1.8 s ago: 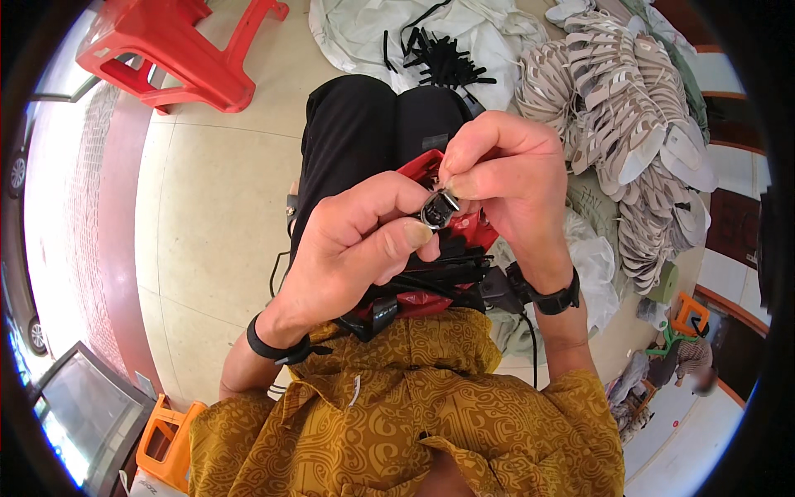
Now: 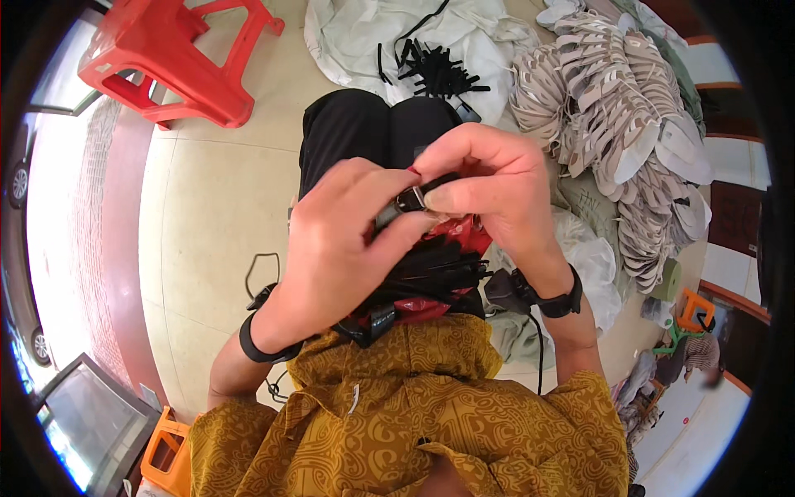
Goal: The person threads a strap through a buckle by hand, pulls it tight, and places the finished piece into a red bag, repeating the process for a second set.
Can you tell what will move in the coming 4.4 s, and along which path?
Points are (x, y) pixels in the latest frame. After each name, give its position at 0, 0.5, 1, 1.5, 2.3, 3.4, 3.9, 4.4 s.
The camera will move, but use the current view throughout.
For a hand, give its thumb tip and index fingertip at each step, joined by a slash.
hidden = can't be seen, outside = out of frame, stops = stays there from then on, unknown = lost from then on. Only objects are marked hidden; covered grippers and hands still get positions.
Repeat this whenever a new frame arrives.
black strap with metal buckle: (417, 196) (375, 185) (391, 193) (388, 218) (398, 201) (406, 177) (419, 179) (431, 193)
left hand: (416, 221)/(405, 183) (379, 157)/(387, 148) (377, 137)/(373, 155) (390, 157)/(400, 170) (394, 160)/(387, 180) (391, 132)/(401, 182) (378, 150)/(398, 184) (404, 223)/(399, 204)
right hand: (433, 197)/(422, 163) (404, 232)/(409, 138) (416, 193)/(403, 173) (402, 215)/(397, 204) (410, 202)/(407, 194) (444, 195)/(442, 166) (451, 179)/(450, 165) (454, 194)/(454, 180)

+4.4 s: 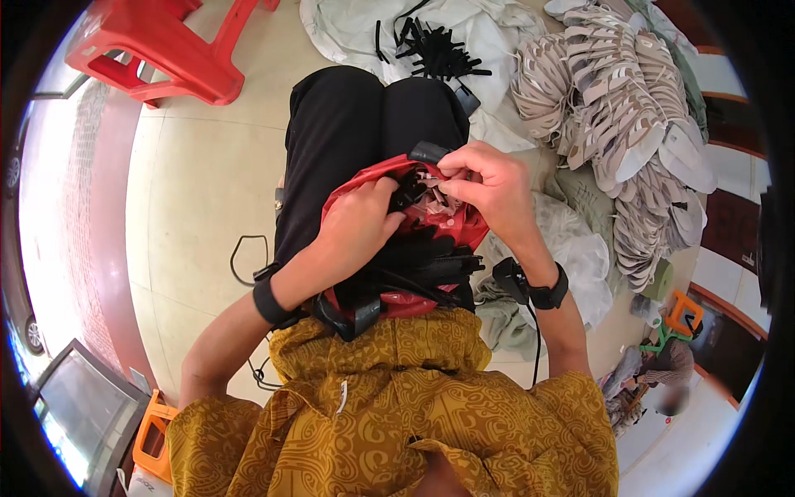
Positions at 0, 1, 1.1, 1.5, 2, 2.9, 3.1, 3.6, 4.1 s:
black strap with metal buckle: (425, 179) (432, 142) (435, 141) (476, 130) (503, 121) (474, 68) stops
left hand: (394, 211)/(390, 190) (401, 162)/(405, 172) (400, 168)/(407, 180) (498, 480)/(556, 470) (545, 354)/(600, 333) (533, 332)/(563, 337) (537, 321)/(557, 330) (498, 330)/(512, 353) (375, 222)/(374, 208)
right hand: (449, 183)/(451, 168) (447, 187)/(445, 140) (448, 186)/(447, 139) (487, 165)/(489, 122) (508, 134)/(505, 110) (483, 78)/(490, 69) (471, 110)/(476, 96) (495, 146)/(491, 127) (450, 209)/(441, 177)

